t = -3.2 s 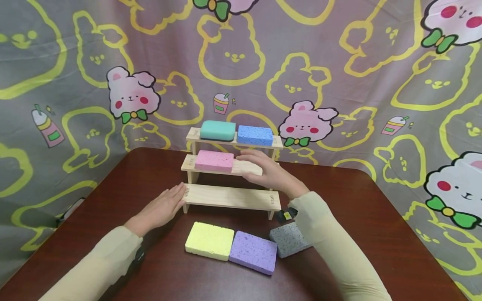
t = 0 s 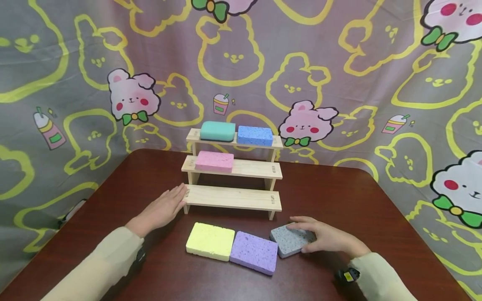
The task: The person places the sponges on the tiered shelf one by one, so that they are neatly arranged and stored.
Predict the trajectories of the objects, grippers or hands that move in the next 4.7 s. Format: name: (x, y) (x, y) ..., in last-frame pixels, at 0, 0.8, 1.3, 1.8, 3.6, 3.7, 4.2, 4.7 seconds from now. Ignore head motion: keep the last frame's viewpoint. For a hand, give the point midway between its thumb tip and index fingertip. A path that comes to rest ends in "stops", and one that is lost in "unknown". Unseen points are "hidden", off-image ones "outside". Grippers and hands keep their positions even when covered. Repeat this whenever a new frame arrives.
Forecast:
gray sponge: (293, 238) (295, 238) (298, 229) (296, 217) (269, 173) (268, 173) (262, 167) (255, 164)
right hand: (293, 239) (297, 239) (299, 230) (297, 219) (271, 177) (271, 177) (264, 169) (256, 167)

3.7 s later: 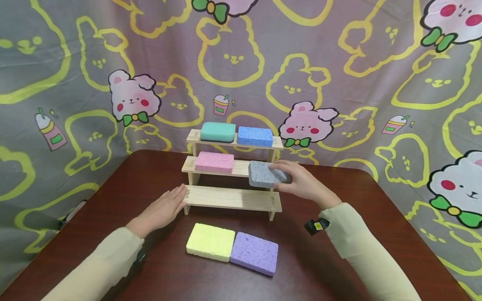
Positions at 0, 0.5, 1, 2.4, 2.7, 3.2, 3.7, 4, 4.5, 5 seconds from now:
gray sponge: (268, 174) (263, 167) (255, 164) stops
right hand: (271, 177) (264, 170) (257, 168) (254, 166) unknown

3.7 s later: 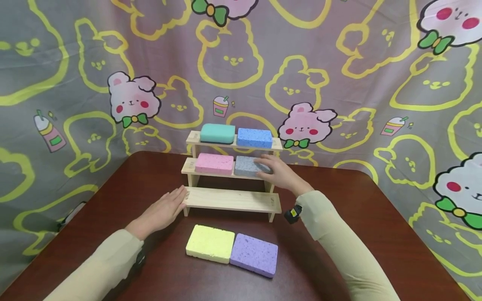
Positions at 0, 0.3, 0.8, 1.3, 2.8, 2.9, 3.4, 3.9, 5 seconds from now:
purple sponge: (254, 255) (254, 255) (254, 255) (254, 255) (254, 255) (254, 255) (254, 255) (256, 251) (254, 232)
right hand: (255, 168) (259, 169) (267, 172) (267, 186) (259, 257) (259, 259) (260, 264) (263, 259) (263, 238)

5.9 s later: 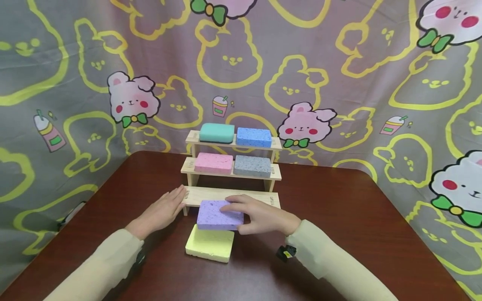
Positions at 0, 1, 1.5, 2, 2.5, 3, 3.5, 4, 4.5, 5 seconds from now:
purple sponge: (221, 215) (211, 196) stops
right hand: (230, 220) (218, 202) (216, 201) (216, 200) (216, 200) (215, 200) (214, 201) (210, 218) (210, 240) (215, 255)

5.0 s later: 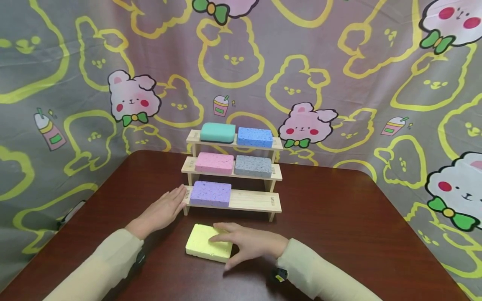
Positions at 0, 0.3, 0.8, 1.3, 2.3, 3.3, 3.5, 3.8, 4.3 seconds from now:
yellow sponge: (209, 242) (209, 243) (210, 241) (217, 237) (245, 208) (252, 198) stops
right hand: (216, 255) (217, 255) (218, 253) (225, 246) (255, 218) (260, 206) stops

